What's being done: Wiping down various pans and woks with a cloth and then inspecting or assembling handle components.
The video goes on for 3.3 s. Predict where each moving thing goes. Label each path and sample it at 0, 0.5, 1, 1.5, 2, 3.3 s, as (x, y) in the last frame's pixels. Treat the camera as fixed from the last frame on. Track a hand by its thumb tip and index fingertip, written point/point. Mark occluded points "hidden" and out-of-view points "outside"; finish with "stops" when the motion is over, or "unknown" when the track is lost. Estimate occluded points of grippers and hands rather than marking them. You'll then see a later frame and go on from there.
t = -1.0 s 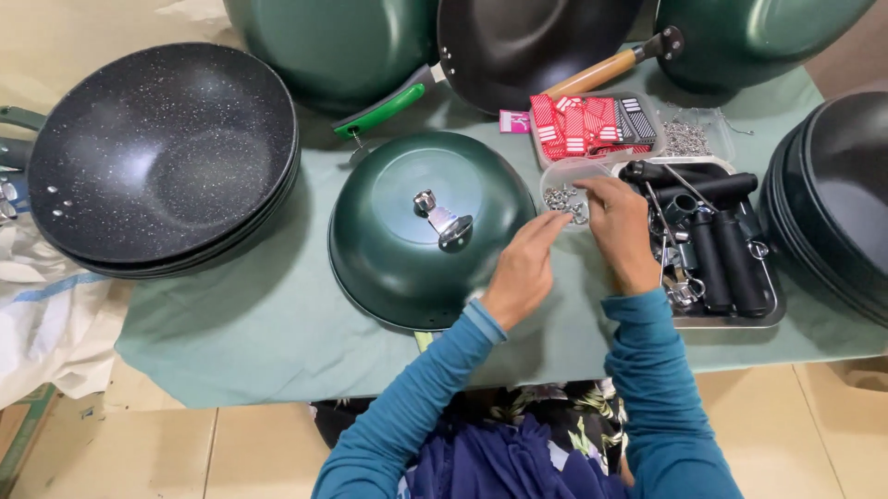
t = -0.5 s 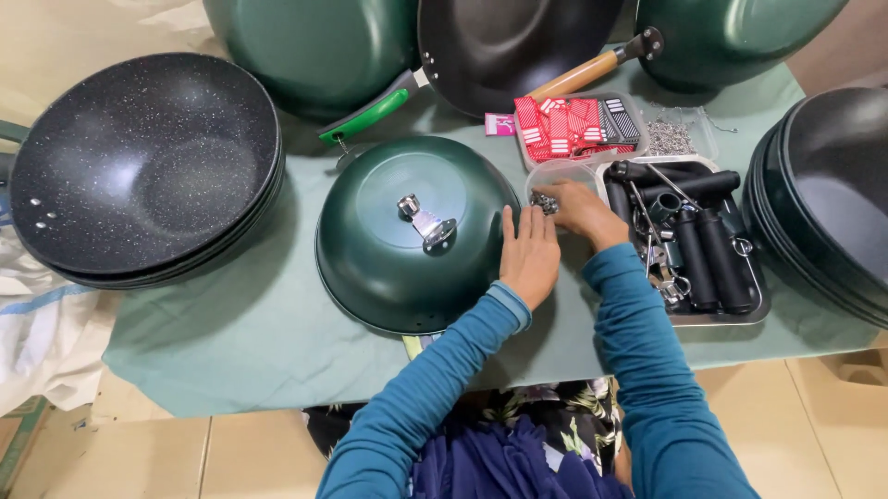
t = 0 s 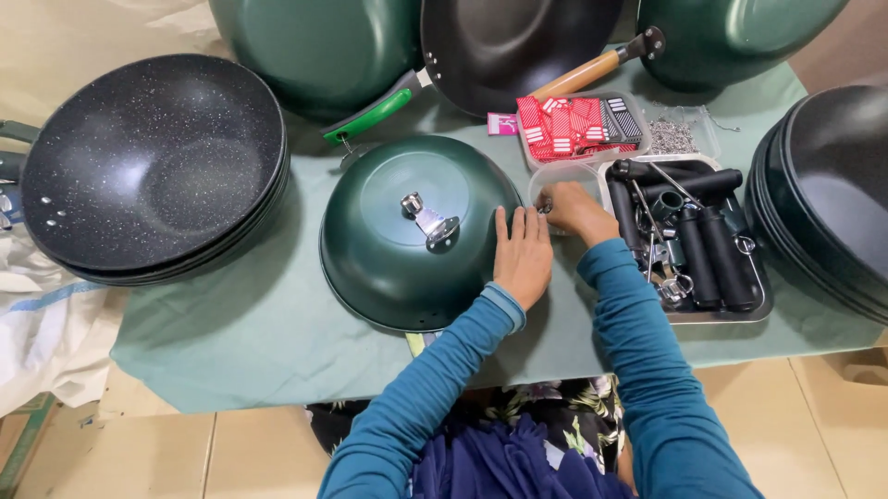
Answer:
small bunch of silver screws: hidden hidden (552, 200) (569, 187) (580, 188) (568, 197)
left hand: (541, 248)/(542, 215) (542, 250)/(544, 217) (543, 254)/(545, 217) (544, 240)/(547, 209) (553, 206)/(555, 183) (561, 199)/(562, 186)
right hand: (537, 218)/(541, 200) (541, 217)/(542, 205) (547, 210)/(547, 204) (571, 189)/(564, 175) (590, 189)/(578, 172) (579, 205)/(585, 172)

